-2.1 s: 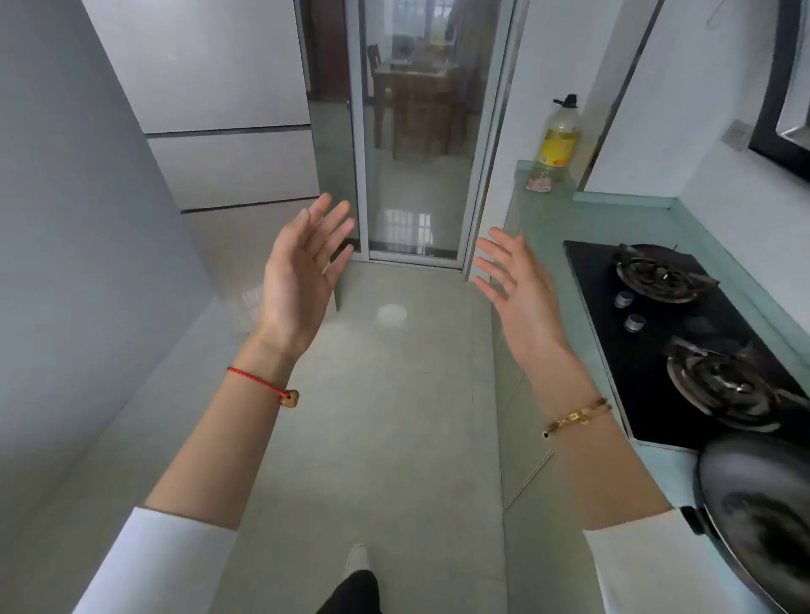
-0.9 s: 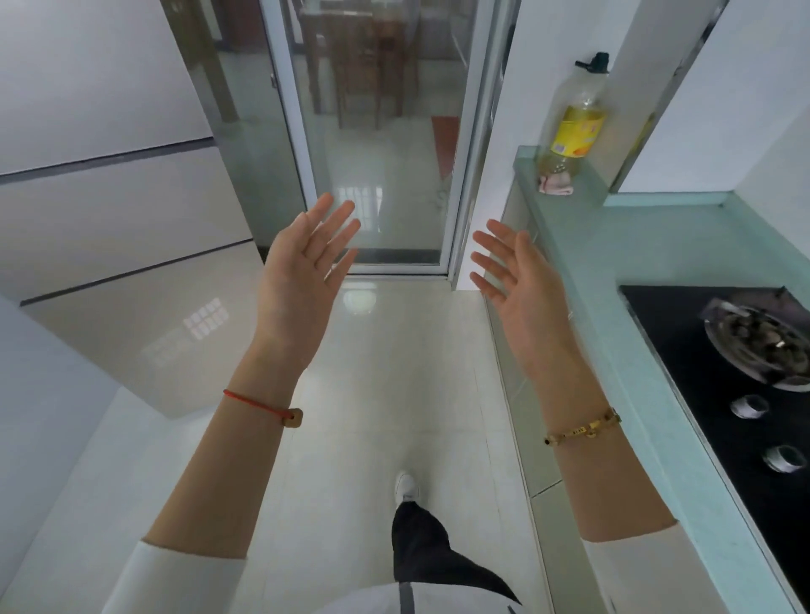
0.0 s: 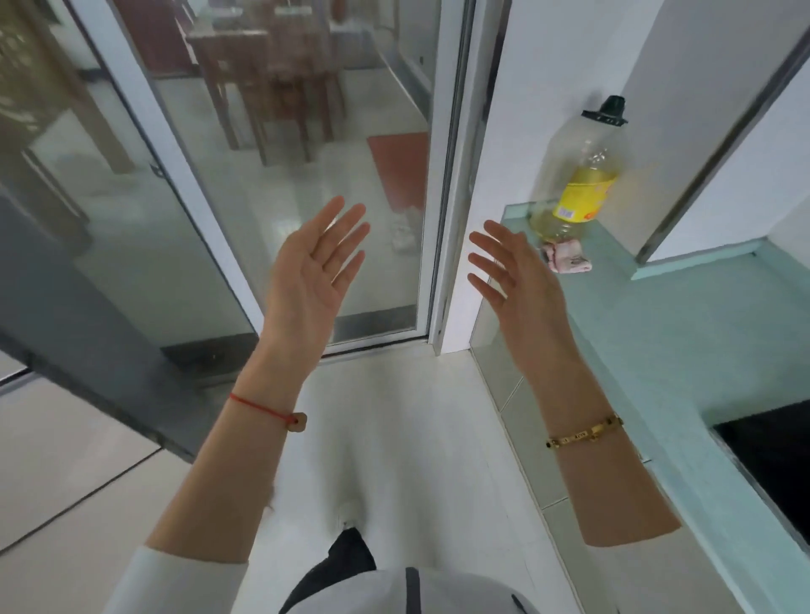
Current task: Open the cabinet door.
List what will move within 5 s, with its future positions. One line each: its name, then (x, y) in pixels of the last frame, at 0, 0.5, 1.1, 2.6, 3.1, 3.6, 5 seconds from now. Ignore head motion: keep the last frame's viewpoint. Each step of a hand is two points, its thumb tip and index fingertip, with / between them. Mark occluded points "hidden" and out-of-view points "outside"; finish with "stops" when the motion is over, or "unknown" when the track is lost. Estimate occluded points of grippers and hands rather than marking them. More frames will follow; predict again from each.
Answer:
cabinet door with silver frame and foil lining: (494, 348) (494, 348) (494, 348) (494, 348) (489, 335) (463, 317) (458, 296)
left hand: (313, 223)/(342, 201) (391, 137)/(419, 136) (498, 161)/(517, 167) (530, 310)/(543, 300) (475, 307)/(486, 298) (427, 308)/(426, 291) (425, 296)/(430, 289)
right hand: (513, 233)/(482, 223) (529, 179)/(512, 176) (593, 185)/(584, 180) (544, 329)/(552, 322) (488, 316)/(489, 308) (429, 288)/(433, 282) (452, 288)/(461, 277)

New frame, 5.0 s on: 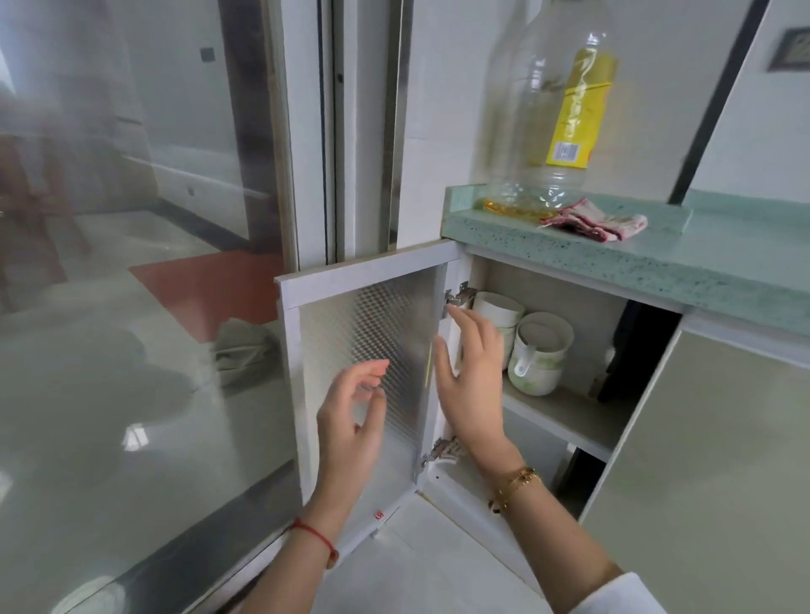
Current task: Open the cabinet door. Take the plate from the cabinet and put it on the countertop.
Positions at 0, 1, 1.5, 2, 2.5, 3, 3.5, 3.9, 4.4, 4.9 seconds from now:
olive-green cabinet door with silver frame: (715, 475) (805, 563) outside outside outside outside stops
left hand: (379, 388)/(388, 362) (666, 391)/(674, 375) outside unknown
right hand: (441, 338)/(449, 308) (723, 377)/(741, 338) outside unknown

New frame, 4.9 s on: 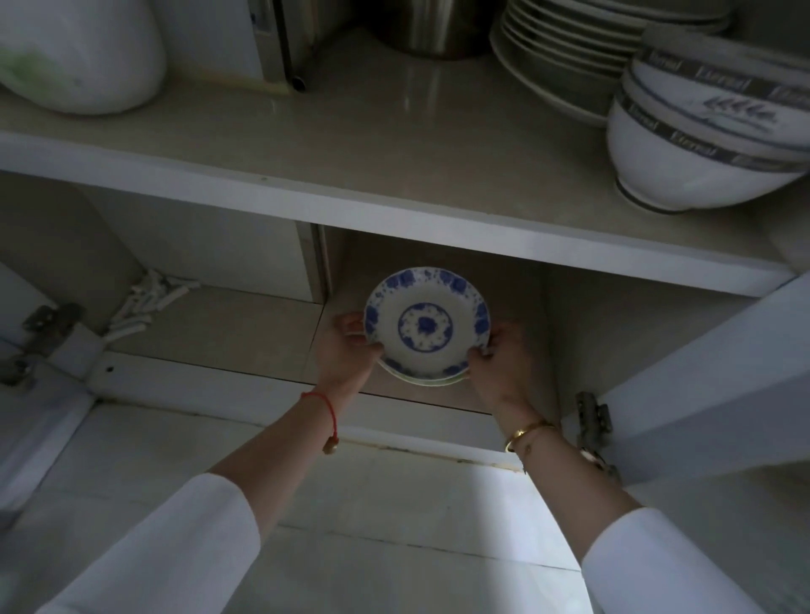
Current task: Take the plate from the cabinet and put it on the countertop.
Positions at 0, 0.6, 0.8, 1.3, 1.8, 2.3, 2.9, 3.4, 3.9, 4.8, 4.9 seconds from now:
blue-and-white floral plate: (427, 324) (425, 430) hidden hidden hidden hidden hidden hidden hidden hidden hidden
left hand: (393, 348)/(372, 328) (214, 550)/(230, 367) unknown
right hand: (474, 352)/(486, 334) (572, 538)/(603, 429) unknown

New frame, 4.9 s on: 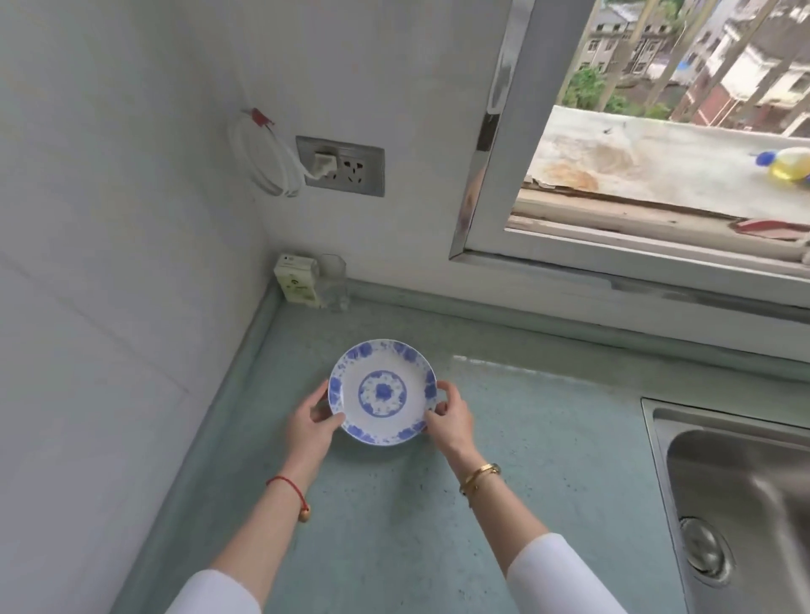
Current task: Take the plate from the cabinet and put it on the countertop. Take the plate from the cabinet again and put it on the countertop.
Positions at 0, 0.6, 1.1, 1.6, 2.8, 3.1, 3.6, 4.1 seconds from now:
left hand: (345, 423)/(331, 386) (336, 408)/(311, 389) outside unknown
right hand: (427, 409)/(432, 386) (428, 401)/(443, 387) (412, 604)/(396, 559) unknown

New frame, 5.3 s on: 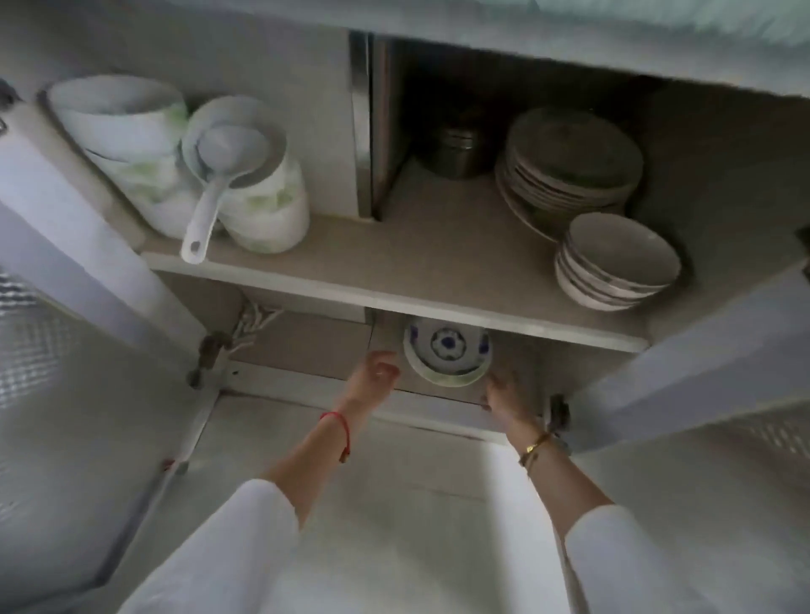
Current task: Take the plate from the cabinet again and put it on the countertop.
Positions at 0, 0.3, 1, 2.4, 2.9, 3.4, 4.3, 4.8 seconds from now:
left hand: (396, 373)/(395, 360) (412, 350)/(400, 335) (414, 358)/(413, 343) unknown
right hand: (489, 379)/(486, 378) (484, 362)/(482, 361) (476, 371)/(481, 356) unknown

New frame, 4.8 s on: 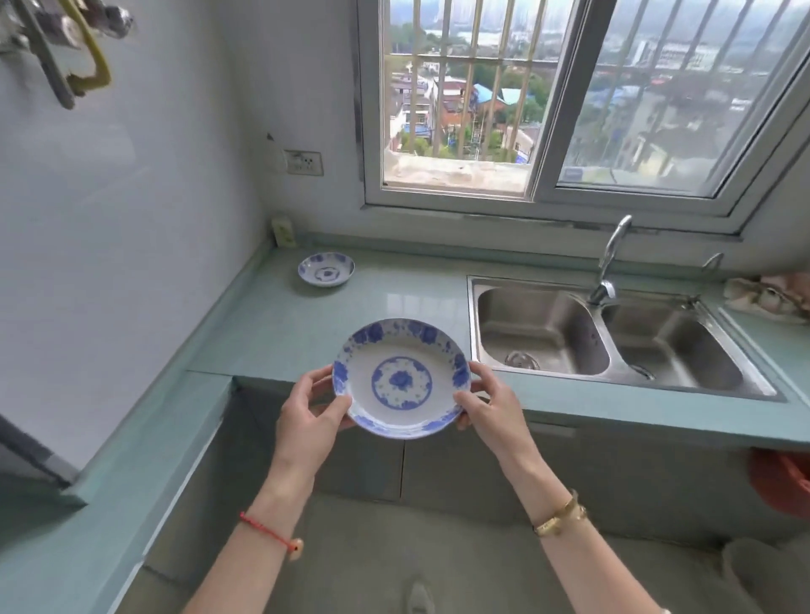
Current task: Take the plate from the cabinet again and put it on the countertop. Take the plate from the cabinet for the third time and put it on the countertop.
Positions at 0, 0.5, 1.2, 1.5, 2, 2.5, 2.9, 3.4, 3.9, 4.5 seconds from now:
blue-and-white floral plate: (401, 379) (401, 284) (405, 276) (404, 284) (405, 282) (398, 285) (398, 285) (398, 285) hidden hidden
left hand: (346, 396)/(341, 368) (373, 288)/(364, 275) (384, 278)/(377, 270) (384, 287)/(377, 278) (383, 280)/(372, 276) (344, 238)/(338, 230) (317, 279)/(297, 262) outside unknown
right hand: (457, 392)/(456, 361) (437, 288)/(437, 276) (427, 276)/(431, 270) (427, 281)/(431, 277) (429, 280)/(440, 279) (397, 236)/(394, 232) (372, 253)/(360, 248) (317, 426)/(289, 437) unknown

